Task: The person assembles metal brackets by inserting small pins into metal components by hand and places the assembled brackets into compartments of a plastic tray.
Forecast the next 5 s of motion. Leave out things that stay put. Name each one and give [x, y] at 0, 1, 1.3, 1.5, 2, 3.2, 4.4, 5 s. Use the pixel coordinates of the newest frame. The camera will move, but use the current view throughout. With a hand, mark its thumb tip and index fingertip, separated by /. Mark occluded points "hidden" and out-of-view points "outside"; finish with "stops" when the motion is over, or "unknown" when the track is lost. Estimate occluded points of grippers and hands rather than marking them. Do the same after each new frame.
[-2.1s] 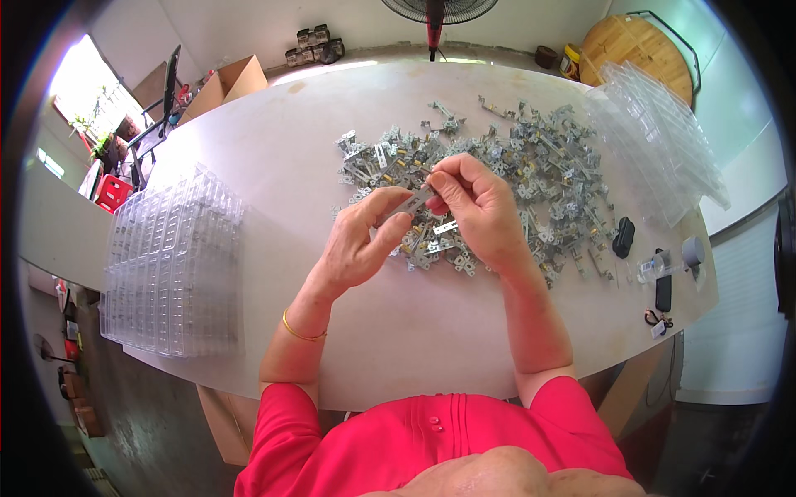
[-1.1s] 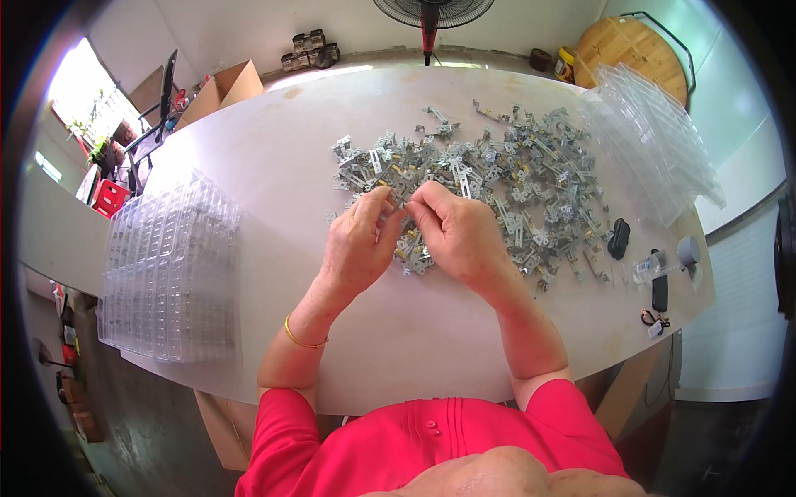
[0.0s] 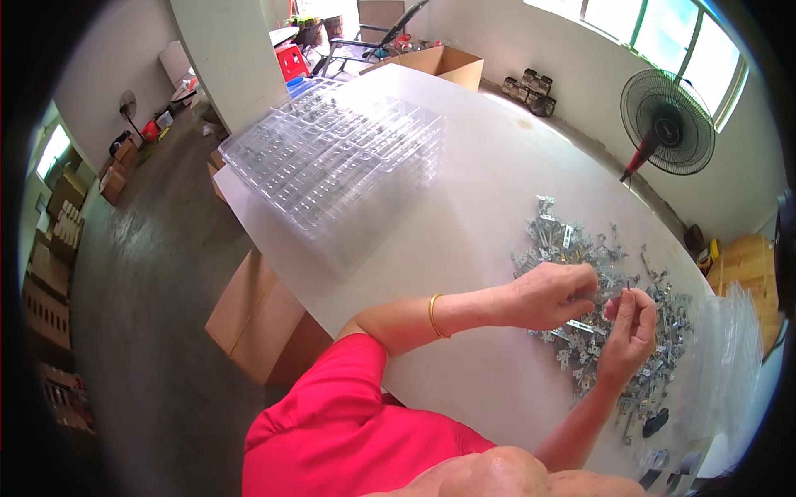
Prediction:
silver metal bracket: [595, 298] [266, 136] [272, 138] [275, 139] hidden hidden hidden hidden
silver metal bracket with brass tip: hidden hidden hidden hidden hidden hidden [562, 228] [553, 202]
thin metal pin tool: [628, 286] [425, 335] [424, 335] [424, 336] [423, 336] [408, 335] stops
left hand: [585, 310]/[587, 292] [271, 136]/[266, 136] [274, 142]/[267, 140] [274, 146]/[269, 143] [269, 155]/[269, 149] [532, 245]/[529, 240] [560, 234]/[542, 234] [556, 215]/[540, 217]
right hand: [628, 295]/[623, 293] [434, 339]/[435, 337] [435, 340]/[435, 337] [434, 341]/[435, 337] [434, 342]/[435, 338] [416, 343]/[419, 340] stops

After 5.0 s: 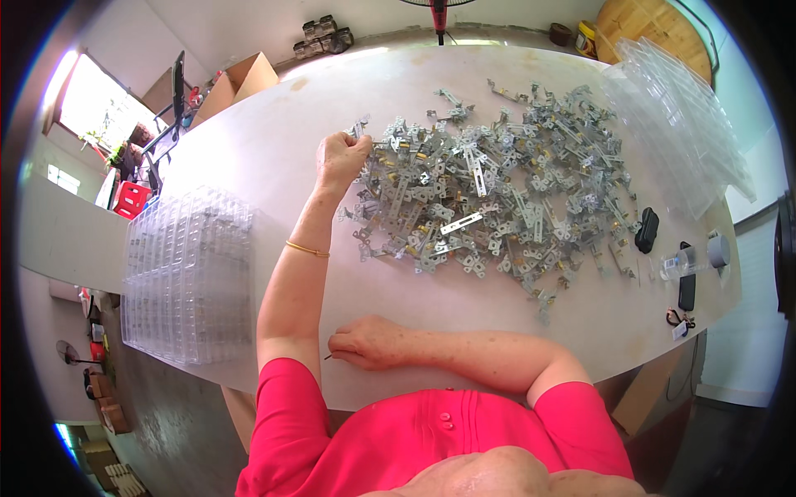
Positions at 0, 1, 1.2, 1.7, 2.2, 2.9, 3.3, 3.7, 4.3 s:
silver metal bracket with brass tip: [356, 132] [337, 131] [345, 148] [379, 177] [386, 185] [412, 204] [377, 181] [378, 187] [379, 188]
thin metal pin tool: [328, 357] [327, 356] [334, 354] [393, 195] [403, 188] [416, 199] [417, 171] [407, 189] [404, 188]
left hand: [367, 139]/[358, 153] [338, 139]/[338, 146] [340, 158]/[349, 161] [369, 178]/[387, 187] [384, 190]/[386, 193] [413, 210]/[406, 213] [366, 181]/[387, 191] [367, 184]/[387, 198] [371, 188]/[380, 195]
right hand: [339, 358]/[342, 352] [338, 355]/[340, 350] [341, 349]/[343, 344] [401, 206]/[406, 201] [413, 193]/[423, 192] [426, 193]/[427, 188] [431, 177]/[435, 174] [415, 194]/[422, 191] [419, 190]/[423, 190]

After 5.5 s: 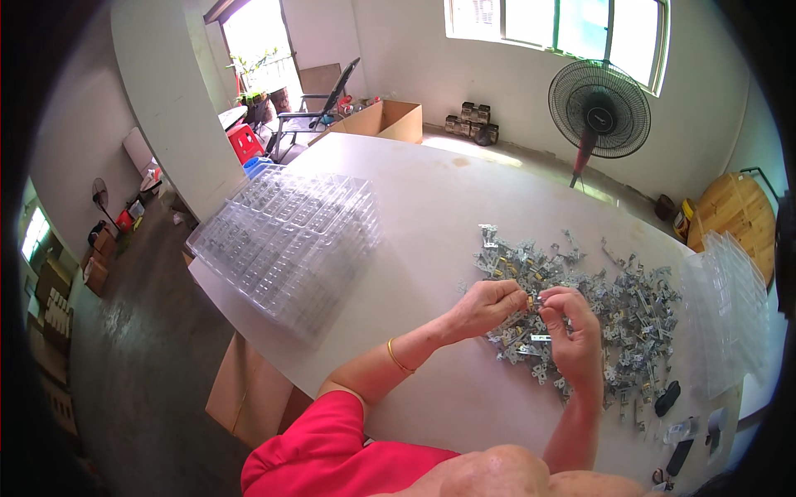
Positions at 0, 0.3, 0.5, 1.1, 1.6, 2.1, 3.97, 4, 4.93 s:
silver metal bracket with brass tip: [529, 301] [529, 305] [512, 282] [507, 282] [515, 290] [516, 294] [525, 307] [527, 308] [541, 306]
thin metal pin tool: [539, 299] [541, 302] [577, 283] [538, 291] [525, 297] [524, 295] hidden hidden hidden
left hand: [524, 293]/[520, 306] [521, 290]/[525, 311] [496, 267]/[521, 264] [502, 270]/[517, 285] [510, 280]/[510, 300] [517, 301]/[509, 305] [521, 312]/[516, 312] [524, 315]/[519, 313] [529, 318]/[532, 302]
right hand: [548, 306]/[550, 305] [548, 308]/[550, 307] [571, 291]/[566, 290] [541, 294]/[536, 299] [531, 301]/[533, 302] [530, 301]/[534, 300] [537, 299]/[529, 305] [538, 301]/[531, 307] [559, 290]/[554, 295]

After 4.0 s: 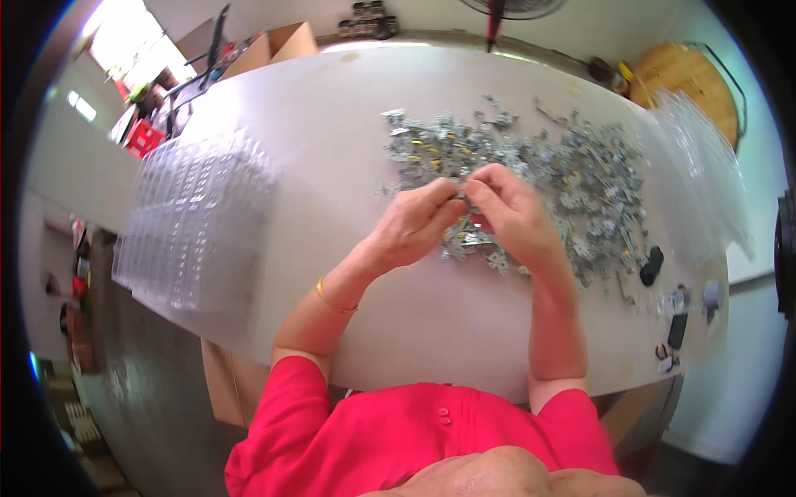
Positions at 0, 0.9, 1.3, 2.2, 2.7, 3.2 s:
silver metal bracket with brass tip: [460, 194] [476, 188] [470, 193] [448, 182] [453, 183] [449, 171]
thin metal pin tool: hidden hidden [495, 154] [458, 188] stops
left hand: [459, 203]/[453, 202] [466, 205]/[465, 184] [462, 200]/[476, 187] [456, 197]/[457, 156] [456, 199]/[458, 161] [447, 190]/[448, 157]
right hand: [470, 182]/[466, 192] [495, 164]/[489, 171] [501, 161]/[501, 165] [472, 192]/[474, 190] stops

